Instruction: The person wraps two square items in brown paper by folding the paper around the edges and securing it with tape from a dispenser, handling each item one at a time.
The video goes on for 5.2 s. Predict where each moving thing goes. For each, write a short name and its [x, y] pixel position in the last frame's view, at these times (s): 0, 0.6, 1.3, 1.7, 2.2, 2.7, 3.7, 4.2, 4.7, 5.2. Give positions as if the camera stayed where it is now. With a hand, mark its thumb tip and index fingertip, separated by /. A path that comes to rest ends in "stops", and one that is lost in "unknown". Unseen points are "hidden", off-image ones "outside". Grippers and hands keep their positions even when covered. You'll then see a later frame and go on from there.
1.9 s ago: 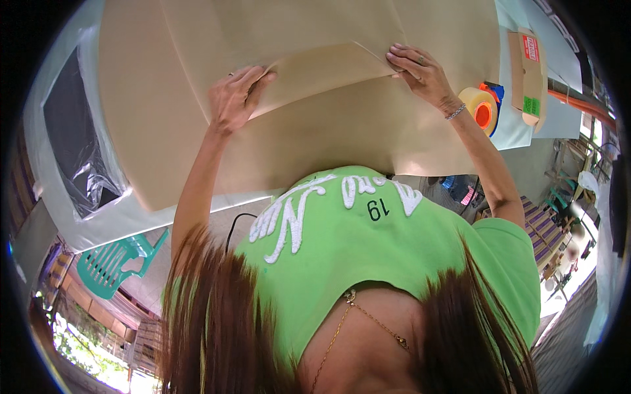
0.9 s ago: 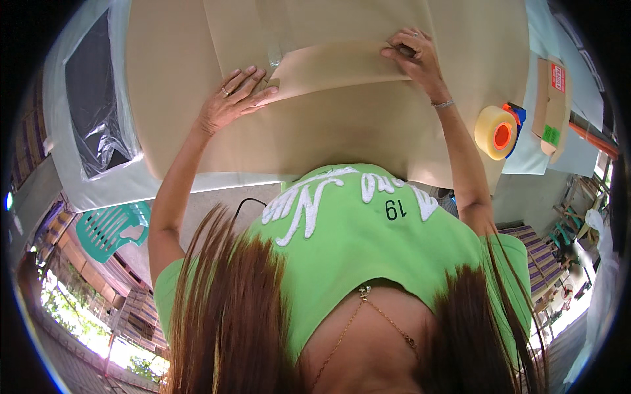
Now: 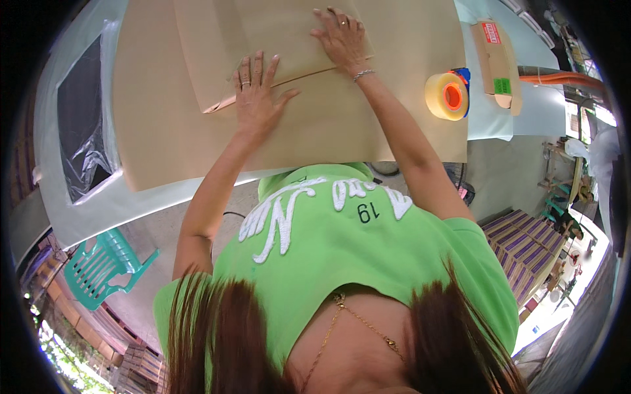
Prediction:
square package wrapped in brown paper: [271, 30] [252, 21] [263, 18] [265, 19] [267, 15] [267, 14] [276, 24] [272, 18] [265, 18] [261, 19]
blue and orange tape dispenser with tape roll: [450, 96] [450, 96] [427, 51] [212, 60] [212, 63] [218, 61] [424, 31] [429, 32] [444, 56] [454, 65]
left hand: [296, 91]/[277, 56] [289, 85]/[263, 56] [283, 53]/[237, 56] [263, 55]/[226, 67] [259, 62]/[228, 76] [258, 65]/[227, 77] [253, 67]/[221, 76] [270, 54]/[248, 43] [272, 53]/[258, 38] [277, 51]/[263, 36]
right hand: [310, 33]/[316, 13] [433, 48]/[450, 40] [415, 38]/[422, 4] [193, 68]/[167, 56] [187, 86]/[189, 74] [195, 76]/[197, 69] [395, 32]/[381, 23] [396, 33]/[398, 32] [453, 45]/[449, 39] [352, 23]/[353, 16]

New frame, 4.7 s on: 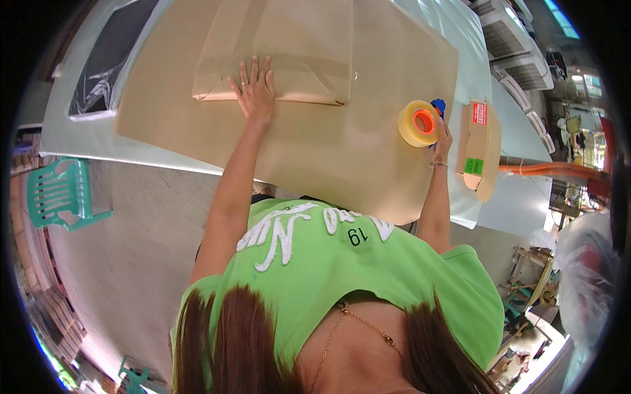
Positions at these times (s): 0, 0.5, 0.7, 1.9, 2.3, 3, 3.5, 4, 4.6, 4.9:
square package wrapped in brown paper: [279, 41] [275, 41] [271, 42] [276, 40] [283, 41] [260, 32] outside outside outside outside
blue and orange tape dispenser with tape roll: [421, 122] [428, 135] stops
left hand: [270, 73]/[267, 56] [275, 73]/[271, 55] [274, 74]/[270, 57] [204, 74]/[193, 70] [202, 67]/[206, 72] [153, 64]/[164, 65] [154, 21]/[147, 16] unknown
right hand: [438, 118]/[438, 112] [349, 71]/[355, 67] [348, 71]/[348, 66] [354, 71]/[363, 66] [351, 69]/[356, 65] [397, 58]/[391, 47] [396, 14]/[415, 1] outside outside outside

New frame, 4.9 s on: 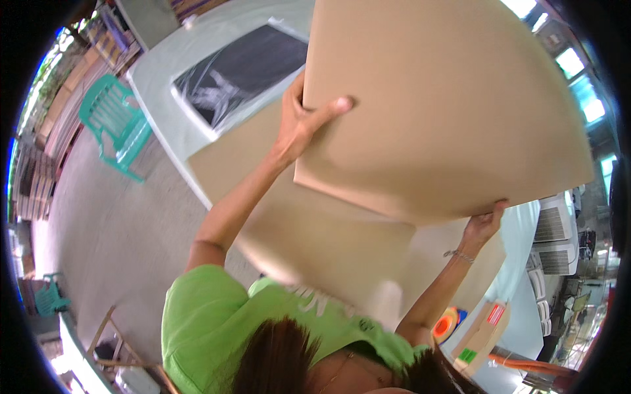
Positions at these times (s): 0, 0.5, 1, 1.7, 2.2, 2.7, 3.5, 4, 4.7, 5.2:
square package wrapped in brown paper: [429, 113] [99, 196] [66, 193] [106, 105] [157, 73] [181, 79] [169, 63] stops
black square panel in clear plastic: [240, 74] [240, 74] [240, 74] [240, 74] [240, 74] [240, 74] [240, 74] [252, 87] [255, 91] [219, 97]
left hand: [347, 101]/[330, 72] [47, 229]/[45, 206] [41, 237]/[44, 229] [80, 101]/[85, 102] [152, 47]/[158, 51] [178, 57]/[181, 53] [199, 74]/[204, 60] [234, 59]/[231, 57] [240, 54]/[234, 66] [205, 59]/[205, 67]
right hand: [505, 201]/[502, 184] [347, 190]/[348, 143] [101, 180]/[115, 171] [132, 90]/[141, 96] [180, 62]/[181, 69] [186, 73]/[203, 73] [240, 113]/[253, 111] [285, 99]/[299, 111] [297, 96]/[299, 112] [252, 92]/[261, 109]

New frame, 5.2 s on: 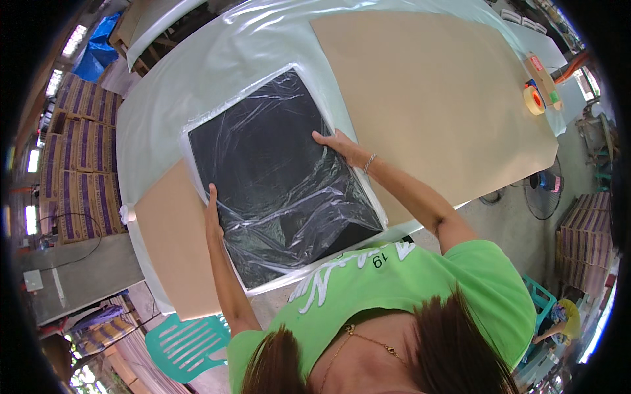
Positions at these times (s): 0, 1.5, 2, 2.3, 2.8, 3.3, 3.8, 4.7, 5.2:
black square panel in clear plastic: [279, 180] [527, 109] [524, 117] [521, 118] [505, 102] [462, 97] [466, 108] stops
left hand: [212, 184]/[212, 193] [479, 110]/[444, 96] [507, 138]/[489, 118] [499, 137]/[481, 119] [480, 72]/[461, 68] [432, 74]/[415, 80] [424, 70]/[406, 80] [420, 68]/[402, 80] [426, 63]/[407, 75]
right hand: [314, 131]/[325, 137] [566, 133]/[559, 119] [564, 139]/[554, 125] [562, 135]/[555, 122] [534, 84]/[525, 84] [495, 79]/[490, 90] [500, 77]/[494, 82] [499, 77]/[493, 81] [501, 73]/[495, 77]

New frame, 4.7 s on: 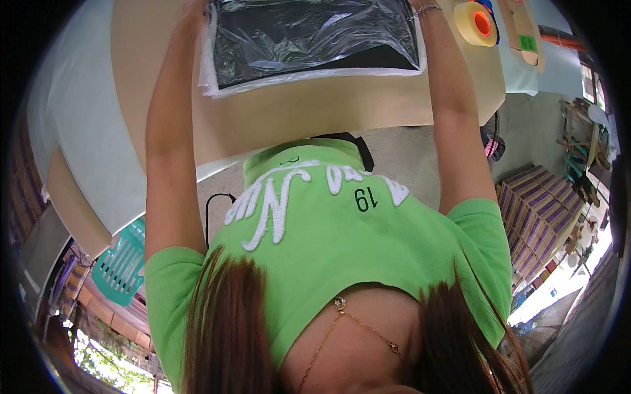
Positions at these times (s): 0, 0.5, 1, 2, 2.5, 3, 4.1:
blue and orange tape dispenser with tape roll: [477, 23] [477, 23] [477, 23] [510, 42] [522, 76] [492, 62] [492, 62]
black square panel in clear plastic: [311, 15] [313, 9] outside outside outside outside outside
large brown paper sheet: [311, 103] [311, 103] [311, 103] [410, 32] [410, 23] [315, 9] [237, 18]
left hand: outside outside outside [475, 119]/[485, 115] [444, 64]/[439, 52] [454, 108]/[452, 97] outside
right hand: outside outside outside [505, 44]/[508, 40] [518, 77]/[520, 74] outside outside

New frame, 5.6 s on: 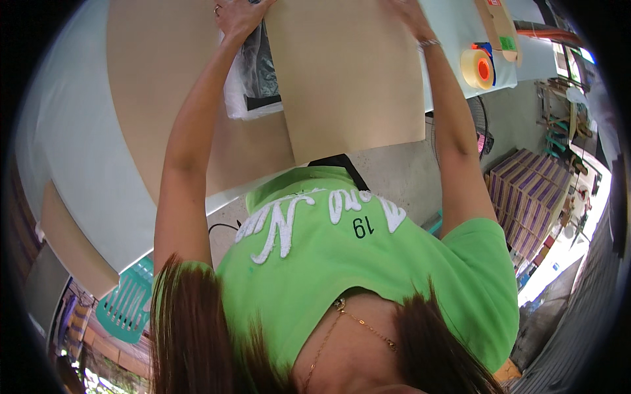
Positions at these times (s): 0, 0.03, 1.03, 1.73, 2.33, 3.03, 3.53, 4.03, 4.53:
black square panel in clear plastic: [259, 59] [259, 60] [261, 17] [250, 14] [250, 14] hidden hidden hidden hidden
large brown paper sheet: [291, 59] [290, 59] [281, 35] [259, 36] [287, 30] [323, 9] [325, 35] [330, 36] [322, 32]
left hand: outside outside [264, 2]/outside [123, 86]/[111, 103] outside outside outside outside outside
right hand: [389, 2]/outside [396, 4]/outside outside outside outside outside outside [483, 61]/[487, 52] [474, 64]/[481, 55]

